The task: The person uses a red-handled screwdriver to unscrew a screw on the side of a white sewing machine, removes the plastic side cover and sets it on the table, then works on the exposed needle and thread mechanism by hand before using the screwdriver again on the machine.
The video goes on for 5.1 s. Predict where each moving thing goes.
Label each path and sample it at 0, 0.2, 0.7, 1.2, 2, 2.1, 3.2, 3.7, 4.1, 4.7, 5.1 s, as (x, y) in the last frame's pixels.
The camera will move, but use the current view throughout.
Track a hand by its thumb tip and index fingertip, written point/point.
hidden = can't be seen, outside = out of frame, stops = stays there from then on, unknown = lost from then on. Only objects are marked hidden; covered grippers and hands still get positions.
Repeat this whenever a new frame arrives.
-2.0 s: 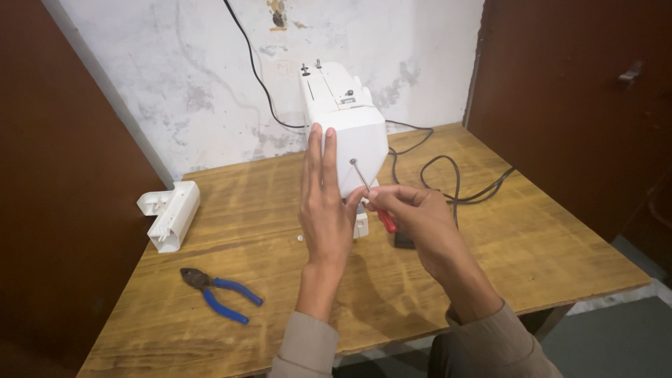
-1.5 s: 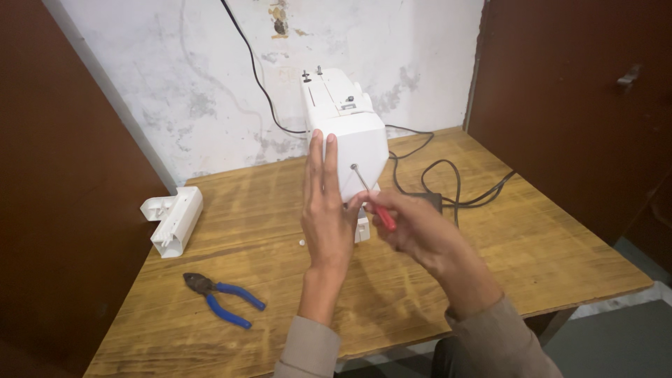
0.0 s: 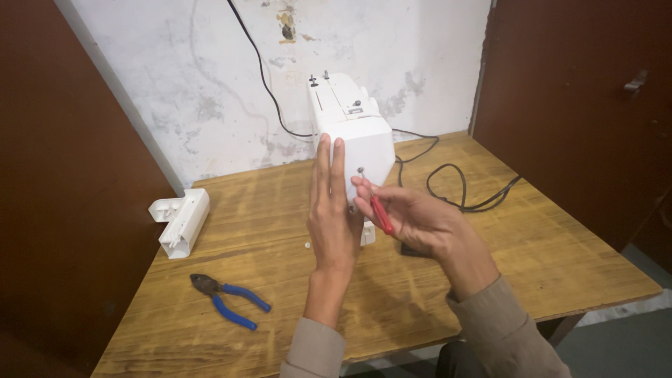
red-handled screwdriver: (377, 207) (376, 203) (376, 207) (387, 213) (366, 225) (361, 225) (331, 257) (328, 268) (353, 267) stops
small metal screw: (360, 170) (361, 171) (360, 171) (360, 177) hidden hidden hidden hidden (298, 273) stops
left hand: (358, 182)/(337, 139) (358, 183)/(338, 139) (365, 186)/(337, 140) (367, 196)/(337, 140) (358, 217)/(314, 186) (355, 220)/(314, 192) (298, 269)/(296, 266) (296, 271)/(292, 266) (306, 252)/(281, 241) (333, 194)/(323, 173) (339, 207)/(321, 181)
right hand: (374, 188)/(358, 183) (373, 184)/(360, 185) (367, 182)/(368, 187) (367, 189)/(375, 198) (366, 215)/(361, 237) (362, 218)/(359, 239) (332, 259)/(333, 258) (332, 271)/(329, 263) (355, 232)/(366, 216) (353, 208)/(398, 155) (354, 212)/(391, 158)

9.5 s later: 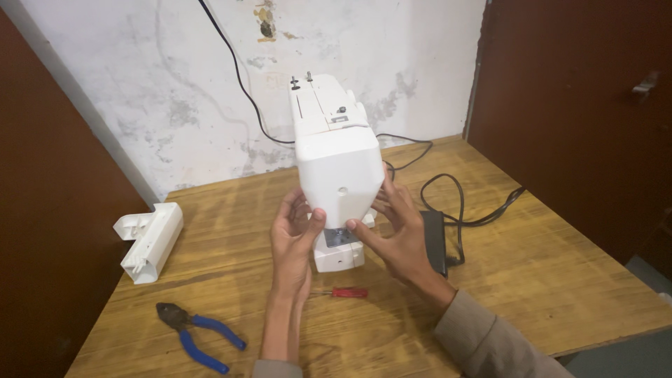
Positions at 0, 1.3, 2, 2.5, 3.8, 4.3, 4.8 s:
left hand: (323, 210)/(309, 187) (328, 211)/(310, 187) (327, 214)/(314, 209) (325, 215)/(309, 200) (334, 220)/(311, 205) (332, 223)/(311, 210) (335, 225)/(310, 212)
right hand: (348, 225)/(381, 164) (353, 220)/(372, 173) (355, 218)/(372, 176) (354, 221)/(371, 180) stops

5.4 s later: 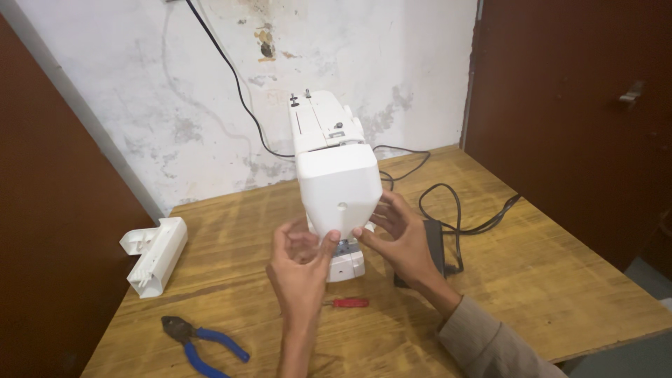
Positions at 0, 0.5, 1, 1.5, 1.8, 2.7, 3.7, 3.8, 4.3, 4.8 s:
white plastic side cover: (339, 192) (339, 191) (343, 190) (342, 185) (347, 190) (352, 193) (364, 210) (360, 216) (292, 248) (277, 272)
left hand: (338, 235)/(305, 223) (336, 197)/(296, 158) (338, 199)/(301, 165) (337, 186)/(300, 165) (342, 190)/(306, 165) (354, 191)/(309, 169) (375, 217)/(317, 186) (374, 232)/(315, 193) (282, 279)/(249, 228) (270, 297)/(252, 261)
right hand: (355, 233)/(367, 192) (353, 233)/(361, 193) (312, 241)/(392, 184) (315, 222)/(395, 160) (315, 228)/(399, 167) (319, 229)/(405, 168) (336, 252)/(413, 178) (334, 260)/(409, 187) (304, 297)/(337, 229) (288, 290)/(304, 236)

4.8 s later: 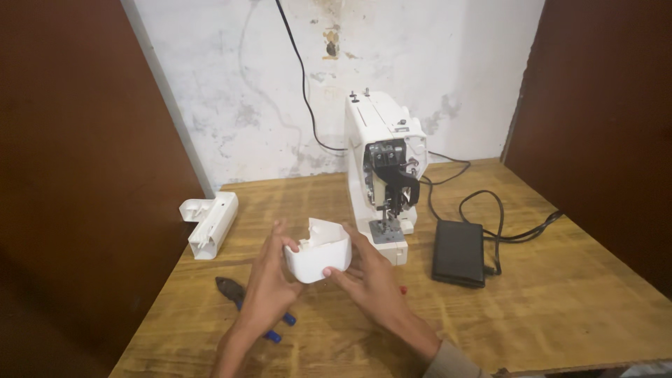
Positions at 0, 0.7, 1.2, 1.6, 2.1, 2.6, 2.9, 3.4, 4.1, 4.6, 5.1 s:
white plastic side cover: (318, 253) (293, 252) (278, 252) stops
left hand: (304, 277)/(294, 241) (292, 278)/(279, 261) (270, 272)/(261, 264) (267, 269)/(271, 251) (365, 240)/(357, 226) (382, 230)/(380, 223) (382, 230)/(380, 218) (393, 225)/(382, 214) (384, 226)/(380, 212) (385, 224)/(380, 210) (379, 224)/(377, 213)
right hand: (325, 271)/(344, 225) (307, 272)/(319, 247) (308, 270)/(301, 253) (312, 266)/(301, 251) (396, 236)/(406, 232) (387, 242)/(396, 227) (396, 233)/(401, 224) (400, 226)/(398, 218) stops

